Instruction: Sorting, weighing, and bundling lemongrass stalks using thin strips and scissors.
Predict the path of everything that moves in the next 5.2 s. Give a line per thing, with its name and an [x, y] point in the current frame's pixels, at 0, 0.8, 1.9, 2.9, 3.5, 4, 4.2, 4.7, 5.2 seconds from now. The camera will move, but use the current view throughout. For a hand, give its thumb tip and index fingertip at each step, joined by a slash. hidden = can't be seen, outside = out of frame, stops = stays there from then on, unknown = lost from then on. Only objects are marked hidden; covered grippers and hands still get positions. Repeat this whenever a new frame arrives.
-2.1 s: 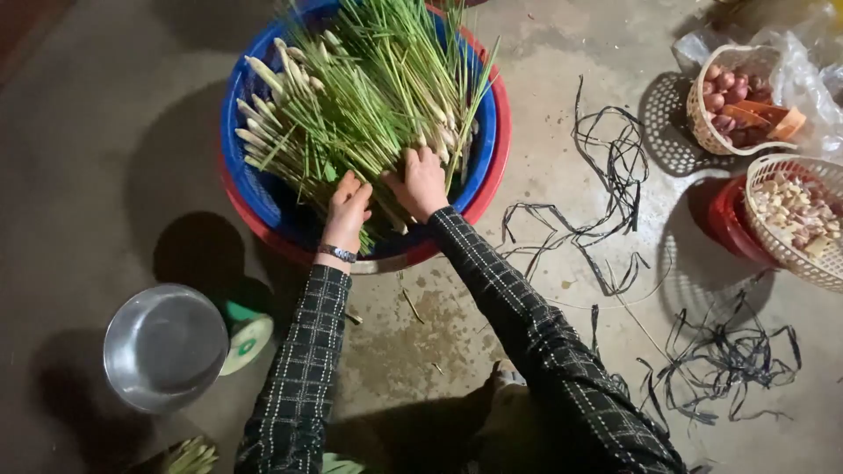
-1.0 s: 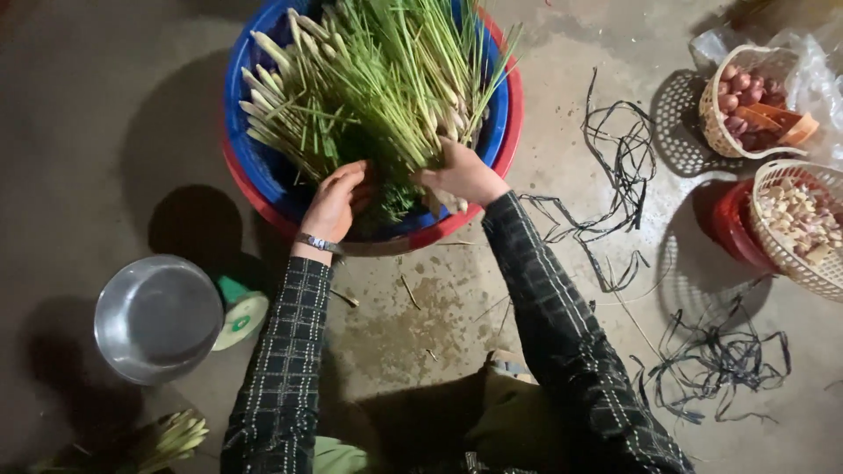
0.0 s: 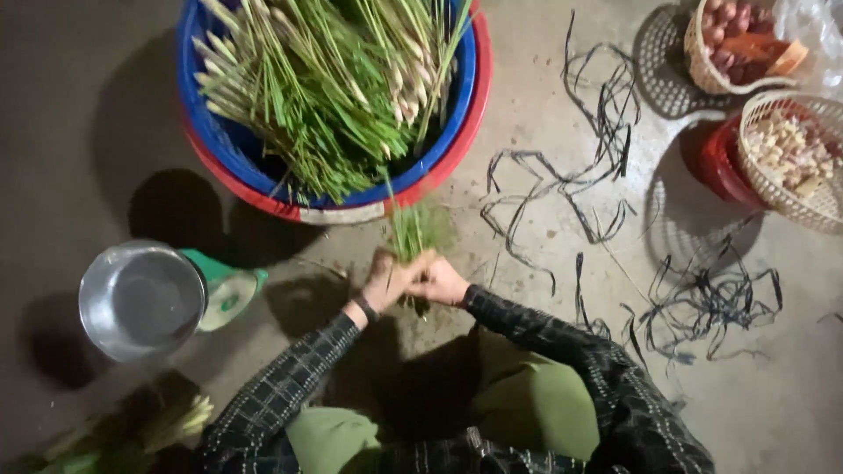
bunch of lemongrass stalks: [416, 250] [451, 251] [423, 273] [424, 292] [419, 297] [95, 294] [99, 332] [123, 367] [123, 367]
single thin lemongrass stalk: hidden hidden [413, 225] [472, 237] [472, 237] [456, 220] [464, 236] [415, 302] [181, 304]
left hand: [428, 259]/[434, 249] [406, 272]/[404, 229] [397, 251]/[401, 255] [403, 221]/[398, 223] [430, 228]/[396, 154] [135, 354]/[111, 333] [131, 367]/[91, 378] [265, 327]/[260, 295] [194, 327]/[192, 322]
right hand: [405, 296]/[409, 278] [447, 197]/[454, 185] [426, 221]/[419, 201] [400, 261]/[400, 247] [405, 253]/[402, 237] [466, 239]/[469, 228] [480, 259]/[489, 250] [454, 299]/[459, 299] [406, 286]/[390, 262]

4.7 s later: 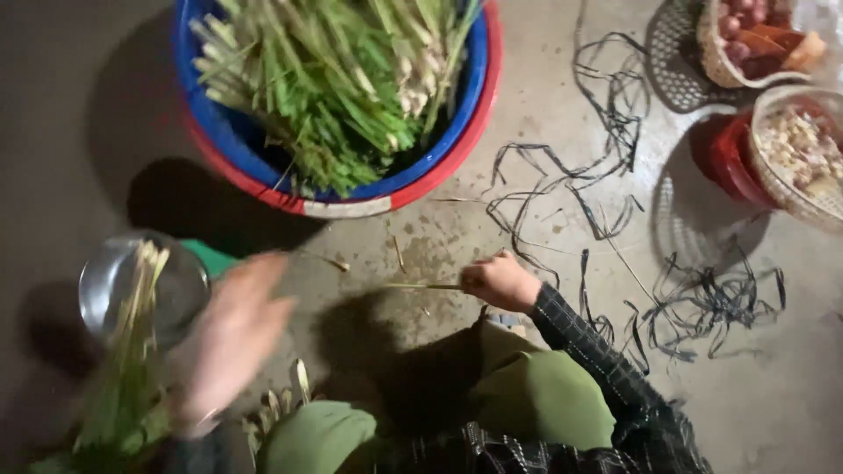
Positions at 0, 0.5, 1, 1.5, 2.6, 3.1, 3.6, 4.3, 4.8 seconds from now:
bunch of lemongrass stalks: [132, 336] [132, 336] [169, 306] [157, 320] [151, 309] stops
thick bunch of lemongrass stalks: hidden hidden hidden hidden [415, 10] [421, 10] [472, 2] [429, 24] [468, 115]
single thin lemongrass stalk: [428, 286] [190, 272] hidden hidden hidden hidden hidden hidden hidden
left hand: [277, 304]/[273, 271] [202, 296]/[200, 291] [199, 303]/[198, 299] [161, 302]/[139, 298] [386, 79]/[388, 58] [385, 83]/[388, 64] [405, 107]/[414, 69] [424, 61]/[410, 38] [484, 158]/[467, 102]
right hand: [469, 286]/[474, 286] [424, 271]/[410, 246] [422, 278]/[411, 258] [468, 151]/[467, 148] [392, 63]/outside [426, 78]/outside [499, 64]/outside [420, 98]/[464, 16] [452, 209]/[478, 134]

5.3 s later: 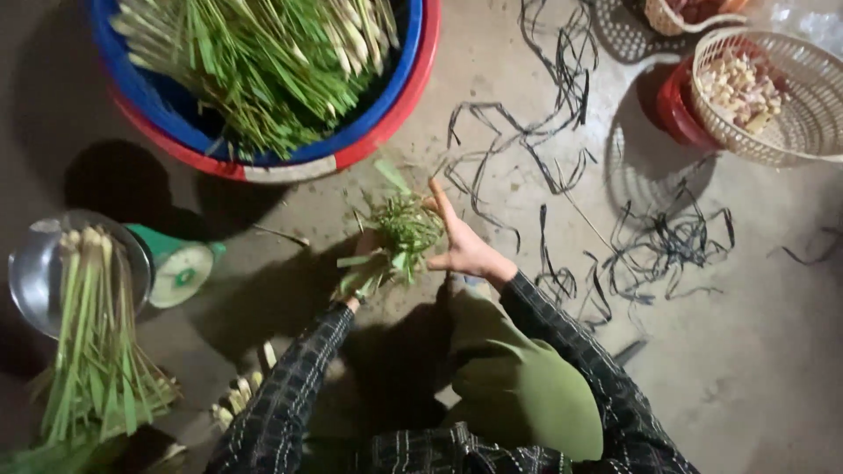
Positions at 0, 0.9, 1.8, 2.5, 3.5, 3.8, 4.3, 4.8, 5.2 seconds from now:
thick bunch of lemongrass stalks: [402, 230] [419, 238] [392, 199] [455, 224] [434, 256] [422, 200] [354, 253] [353, 294] [362, 275]
left hand: [417, 259]/[424, 249] [431, 256]/[410, 215] [419, 198]/[395, 199] [394, 259]/[375, 203] [473, 165]/[443, 99] [428, 249]/[372, 166] [352, 301]/[321, 273] [303, 294]/[299, 289] [342, 282]/[334, 278]
right hand: [424, 265]/[433, 175] [417, 268]/[417, 203] [421, 222]/[421, 168] [443, 193]/[448, 175] [421, 217]/[423, 201] [418, 175]/[423, 156] [355, 218]/[343, 189] [350, 249]/[341, 222] [337, 257]/[344, 227]

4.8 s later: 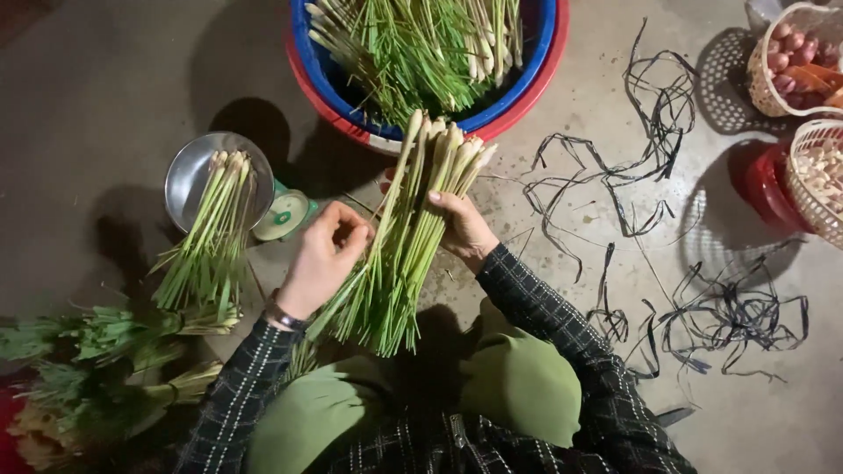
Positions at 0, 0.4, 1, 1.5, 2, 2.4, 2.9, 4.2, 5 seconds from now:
thick bunch of lemongrass stalks: [411, 230] [416, 233] [424, 246] [442, 225] [452, 208] [345, 207] [230, 220] [212, 220] [229, 211]
peeled lemongrass sheath: hidden [402, 201] [384, 204] [347, 229] [339, 218] stops
left hand: [365, 233]/[364, 228] [397, 237]/[390, 233] [381, 198]/[379, 201] [362, 211]/[358, 219] [439, 255]/[405, 175] [339, 263]/[327, 232] [240, 261]/[214, 250] [238, 242]/[180, 213] [260, 217]/[206, 195]
right hand: [420, 188]/[415, 173] [400, 212]/[410, 191] [408, 223]/[418, 203] [418, 236]/[425, 212] [452, 174]/[456, 175] [420, 204]/[429, 166] [432, 213]/[426, 192] [410, 217]/[403, 205] [294, 228]/[303, 237]

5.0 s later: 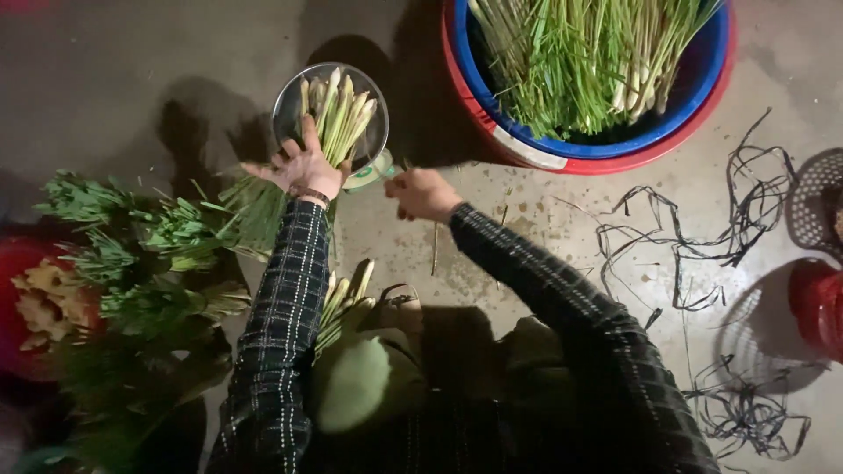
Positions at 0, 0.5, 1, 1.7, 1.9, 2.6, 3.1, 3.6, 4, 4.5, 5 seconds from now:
small bunch of lemongrass stalks: hidden hidden hidden hidden [610, 37] [615, 43] [629, 81] [533, 241] [538, 252] [506, 221] [531, 212]
thin dry lemongrass leaf: [395, 171] [452, 60] [524, 283] [541, 289] stops
left hand: [346, 161]/[301, 118] [337, 171]/[296, 124] [339, 157]/[297, 115] [492, 123]/[490, 103] [492, 143]/[490, 123] [492, 147]/[502, 126] [503, 142]/[508, 113] [552, 257]/[549, 230] [514, 270]/[539, 240] [524, 185]/[508, 196] [525, 238]/[518, 226]
right hand: [388, 188]/[388, 199] [487, 107]/[479, 122] [502, 321]/[500, 289] [590, 186]/[589, 179] [604, 90]/[612, 93] [573, 91]/[589, 91] [602, 120]/[593, 111] [510, 252]/[518, 248] [522, 259]/[526, 242] [502, 241]/[494, 228] [549, 179]/[542, 177]

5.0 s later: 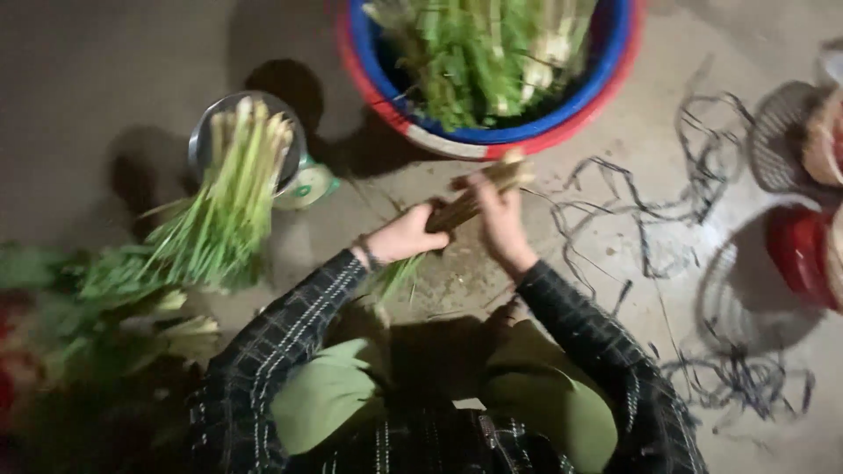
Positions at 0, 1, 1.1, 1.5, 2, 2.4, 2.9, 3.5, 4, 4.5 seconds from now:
bunch of lemongrass stalks: hidden hidden hidden [242, 190] [253, 176] [250, 179] [294, 179] [373, 271] [383, 243] [376, 292]
small bunch of lemongrass stalks: [448, 217] [221, 165] [219, 164] hidden hidden hidden hidden hidden hidden hidden
left hand: [454, 243]/[449, 231] [228, 170]/[197, 158] [232, 167]/[190, 155] [243, 177]/[184, 163] [265, 202]/[209, 183] [283, 227]/[245, 209] [299, 248]/[245, 180] [388, 261]/[361, 240] [373, 357]/[367, 303] [364, 264]/[336, 234]
right hand: [466, 179]/[462, 177] [449, 220]/[447, 210] [449, 219]/[446, 210] [374, 207]/[385, 204] [264, 162]/[274, 185] [218, 165]/[241, 192] [261, 199]/[277, 182] [389, 235]/[358, 236] [354, 266]/[358, 251] [359, 360]/[363, 324]

